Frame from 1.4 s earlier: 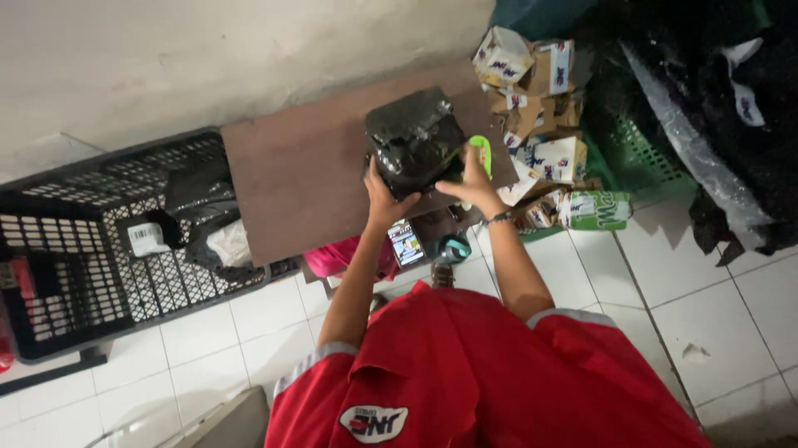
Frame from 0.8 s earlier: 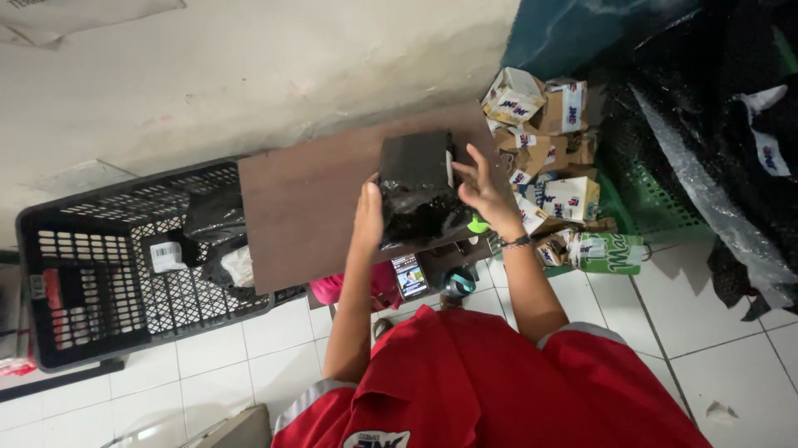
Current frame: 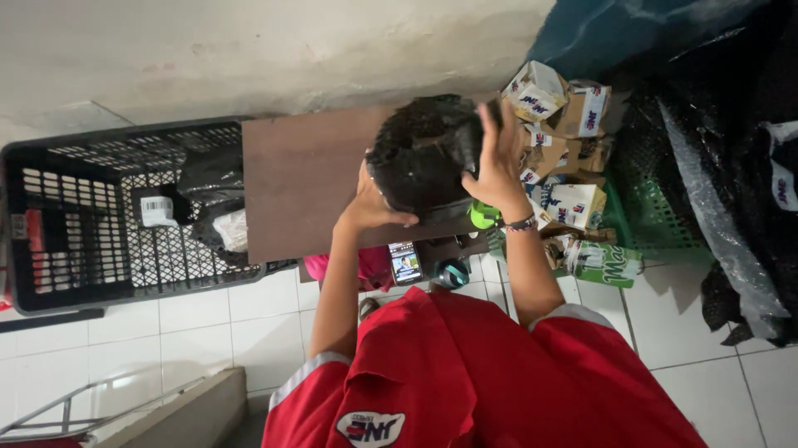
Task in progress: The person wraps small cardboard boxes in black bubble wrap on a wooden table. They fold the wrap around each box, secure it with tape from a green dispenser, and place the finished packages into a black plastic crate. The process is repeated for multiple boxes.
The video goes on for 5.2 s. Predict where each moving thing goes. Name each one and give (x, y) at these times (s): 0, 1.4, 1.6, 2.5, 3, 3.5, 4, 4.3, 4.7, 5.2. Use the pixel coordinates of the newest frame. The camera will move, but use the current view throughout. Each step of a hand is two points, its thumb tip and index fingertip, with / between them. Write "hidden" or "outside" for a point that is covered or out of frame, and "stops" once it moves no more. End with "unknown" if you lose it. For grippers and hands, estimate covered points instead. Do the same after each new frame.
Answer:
black plastic-wrapped package: (426, 156) (444, 157) (445, 160) (442, 167) (441, 169) (445, 173) (451, 177) stops
left hand: (413, 226)/(393, 151) (433, 219)/(404, 158) (440, 219)/(397, 169) (425, 179)/(397, 152) (422, 182)/(391, 145) (425, 176)/(399, 140) (422, 176)/(424, 160) (421, 173)/(420, 166) (423, 174)/(423, 169) (436, 193)/(437, 172)
right hand: (464, 171)/(481, 112) (495, 173)/(509, 116) (478, 219)/(496, 153) (459, 176)/(478, 155) (447, 118)/(441, 109) (450, 188)/(445, 186) (452, 201)/(447, 193) (462, 180)/(480, 153) (475, 177)/(471, 183) (474, 182)/(471, 185)

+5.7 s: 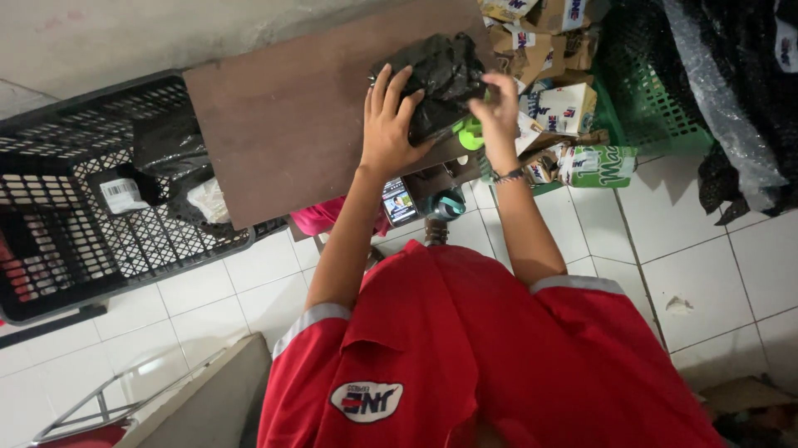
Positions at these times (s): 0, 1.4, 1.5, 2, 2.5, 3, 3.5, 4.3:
black plastic-wrapped package: (431, 86) (437, 84) (437, 82) (438, 86) (437, 85) (433, 95) (438, 92) (387, 113)
left hand: (430, 140)/(420, 94) (433, 136)/(424, 93) (432, 136)/(425, 93) (433, 139)/(425, 95) (435, 136)/(425, 94) (433, 149)/(429, 106) (433, 145)/(428, 99) (348, 152)/(351, 124)
right hand: (472, 104)/(484, 83) (483, 132)/(495, 123) (483, 137)/(522, 116) (482, 139)/(516, 117) (466, 120)/(492, 108) (454, 110)/(476, 91) (473, 138)/(499, 100) (459, 112)/(442, 98)

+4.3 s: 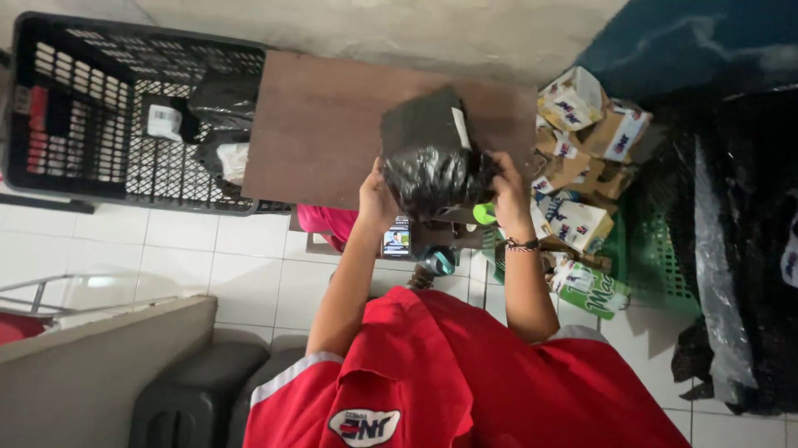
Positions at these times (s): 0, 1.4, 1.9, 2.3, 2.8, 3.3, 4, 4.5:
black plastic-wrapped package: (430, 152) (151, 183) (153, 175) (156, 156) (184, 157) (206, 172) (220, 170) (221, 184)
left hand: (380, 170)/(394, 146) (181, 270)/(99, 244) (119, 228)/(95, 217) (127, 196)/(124, 176) (165, 188)/(164, 178) (207, 206)/(204, 182) (215, 176)/(217, 167) (310, 222)/(319, 213)
right hand: (494, 179)/(484, 160) (276, 182)/(285, 116) (226, 180)/(236, 146) (215, 172)/(241, 145) (211, 190)/(244, 163) (236, 195)/(251, 171) (232, 188)/(249, 178) (321, 247)/(327, 228)

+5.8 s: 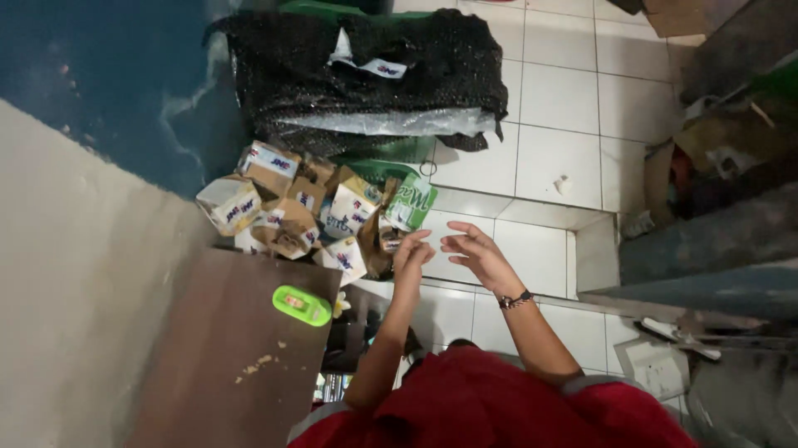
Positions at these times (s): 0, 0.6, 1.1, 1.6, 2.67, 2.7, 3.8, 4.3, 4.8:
black bubble wrap with JNE tape strip: (355, 72) (355, 72) (387, 67) (368, 66) (352, 59) (349, 56) (339, 63) (343, 77) (342, 76)
black bubble wrap with white shipping label: hidden hidden hidden (471, 56) (544, 34) (534, 40) (641, 84) (673, 137) (543, 75)
left hand: (426, 243)/(428, 231) (421, 141)/(415, 131) (429, 110)/(407, 76) (418, 101)/(411, 85) (406, 100)/(388, 86) (408, 94)/(386, 82) (433, 98)/(418, 86) (427, 107)/(414, 100) (452, 104)/(465, 81)
right hand: (461, 238)/(450, 226) (452, 113)/(451, 96) (467, 75)/(465, 65) (480, 106)/(481, 93) outside outside (663, 84)/(666, 62) (702, 76)/(720, 45) (510, 92)/(504, 61)

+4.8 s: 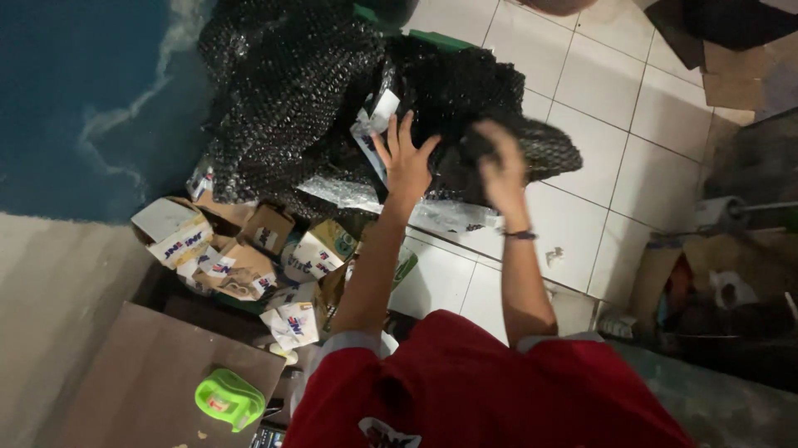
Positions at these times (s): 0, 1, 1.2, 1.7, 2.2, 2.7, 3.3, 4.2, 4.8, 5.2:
black bubble wrap sheet: hidden hidden hidden (429, 135) (437, 99) (370, 277) outside outside outside outside
black bubble wrap with JNE tape strip: (299, 112) (302, 115) (299, 120) (311, 104) (428, 103) stops
black bubble wrap with white shipping label: (524, 149) (471, 109) (470, 116) hidden hidden hidden hidden hidden hidden hidden
left hand: (422, 158)/(439, 135) (333, 165)/(340, 153) (339, 163)/(351, 150) (349, 159)/(363, 157) (366, 164)/(350, 149) (341, 382)/(310, 319) outside outside outside outside
right hand: (486, 162)/(481, 127) (455, 139)/(473, 123) (433, 143)/(459, 119) (410, 134)/(409, 120) (504, 117)/(505, 108) (429, 204)/(408, 194) (272, 405)/(262, 399) outside/(137, 441) (172, 385)/(168, 380) (206, 436)/(187, 421)

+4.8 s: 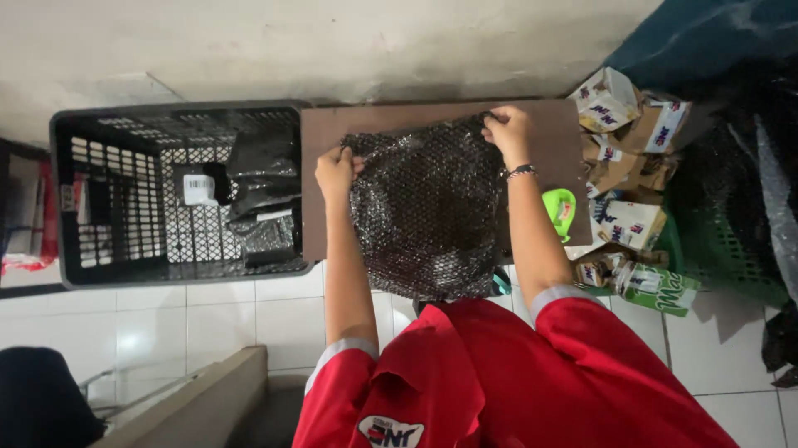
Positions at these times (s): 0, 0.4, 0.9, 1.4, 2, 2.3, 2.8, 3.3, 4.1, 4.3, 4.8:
black bubble wrap sheet: (424, 205) (417, 174) (420, 164) (434, 172) (443, 190) stops
small white cardboard box with JNE tape: (583, 246) (583, 246) (583, 246) (583, 246) (583, 246) (583, 246) (620, 251) (617, 274) (684, 268) (581, 232) (445, 194)
left hand: (347, 148)/(353, 155) (387, 176)/(373, 147) (406, 186)/(393, 160) (461, 252)/(465, 233) (534, 325)/(541, 309) (563, 309)/(570, 292) (608, 265)/(592, 247) (591, 268)/(584, 276) (626, 280)/(608, 238) (547, 249)/(514, 221) (427, 213)/(403, 209)
right hand: (485, 117)/(487, 111) (448, 169)/(459, 147) (433, 187)/(451, 156) (477, 220)/(486, 205) (537, 305)/(537, 294) (578, 299)/(574, 288) (622, 267)/(630, 254) (622, 270)/(629, 267) (785, 276)/(752, 246) (684, 239)/(649, 178) (470, 185)/(468, 172)

